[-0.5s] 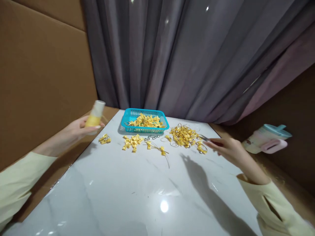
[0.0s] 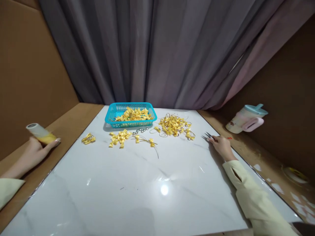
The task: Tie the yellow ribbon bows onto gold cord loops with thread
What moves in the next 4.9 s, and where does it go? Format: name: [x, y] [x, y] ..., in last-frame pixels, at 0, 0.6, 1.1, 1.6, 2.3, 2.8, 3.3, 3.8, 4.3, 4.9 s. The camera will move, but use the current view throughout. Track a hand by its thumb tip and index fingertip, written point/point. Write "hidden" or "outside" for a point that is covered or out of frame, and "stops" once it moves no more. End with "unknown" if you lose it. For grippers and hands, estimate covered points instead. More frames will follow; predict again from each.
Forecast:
yellow thread spool: [54, 127] [44, 137] stops
length of thin gold thread: hidden hidden hidden hidden hidden hidden [198, 113] [156, 52] [173, 52] [175, 82]
right hand: [207, 137]/[210, 141] [203, 137]/[205, 139] [201, 137]/[201, 137] [186, 150]/[190, 151] [186, 151]/[189, 151] [192, 141]/[193, 142] [203, 112]/[199, 112] [213, 129]/[201, 126] [183, 76]/[170, 75] [153, 52]/[156, 60]

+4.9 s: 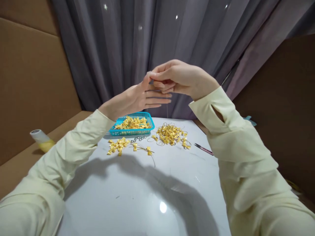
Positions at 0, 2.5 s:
left hand: [154, 70]/[165, 89] [99, 142]/[112, 131]
right hand: [149, 75]/[151, 82] [180, 125]/[184, 134]

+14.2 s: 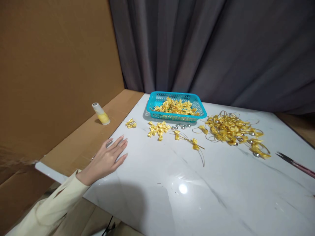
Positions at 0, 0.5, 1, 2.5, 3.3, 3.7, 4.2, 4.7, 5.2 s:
pink thread snips: [297, 165] [297, 165] outside [310, 170] stops
left hand: [126, 155]/[130, 144] [130, 158]/[128, 146] [129, 139]/[131, 141] [301, 191]/[292, 201] [295, 191]/[278, 193] outside/[288, 194] outside/[305, 208] outside/[305, 206] outside/[308, 210]

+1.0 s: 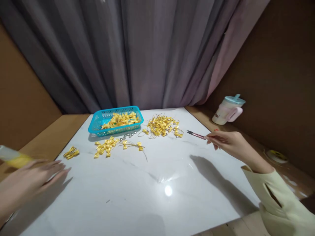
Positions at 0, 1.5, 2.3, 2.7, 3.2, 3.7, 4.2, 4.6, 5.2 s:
left hand: [59, 171]/[66, 172] [183, 149]/[182, 157] [181, 151]/[177, 156] [186, 147]/[179, 154] [185, 150]/[183, 158] [185, 149]/[182, 157] [185, 150]/[183, 158] [183, 152]/[183, 161] [178, 157]/[181, 162]
right hand: [206, 137]/[206, 141] [185, 155]/[181, 150] [180, 152]/[183, 159] [182, 152]/[185, 161] [184, 142]/[189, 160] [186, 151]/[183, 153] [187, 149]/[187, 159] [184, 147]/[188, 162] [181, 142]/[183, 155]

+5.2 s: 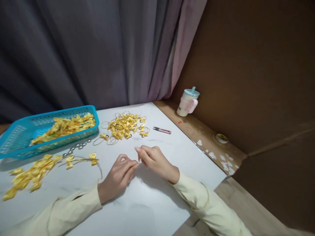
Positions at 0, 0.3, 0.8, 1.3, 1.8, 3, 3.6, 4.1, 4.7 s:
left hand: [135, 165]/[140, 169] [136, 169]/[144, 171] [137, 171]/[144, 173] [134, 166]/[139, 171] [119, 162]/[123, 169] [118, 173]/[108, 186] [119, 175]/[116, 186] [114, 182]/[112, 190] [114, 177]/[113, 189]
right hand: [136, 148]/[141, 162] [197, 128]/[191, 137] [205, 147]/[205, 148] [201, 143]/[202, 146] [143, 149]/[145, 152] [119, 174]/[119, 173] [121, 175]/[125, 177] [122, 176]/[128, 179] [124, 177]/[129, 183]

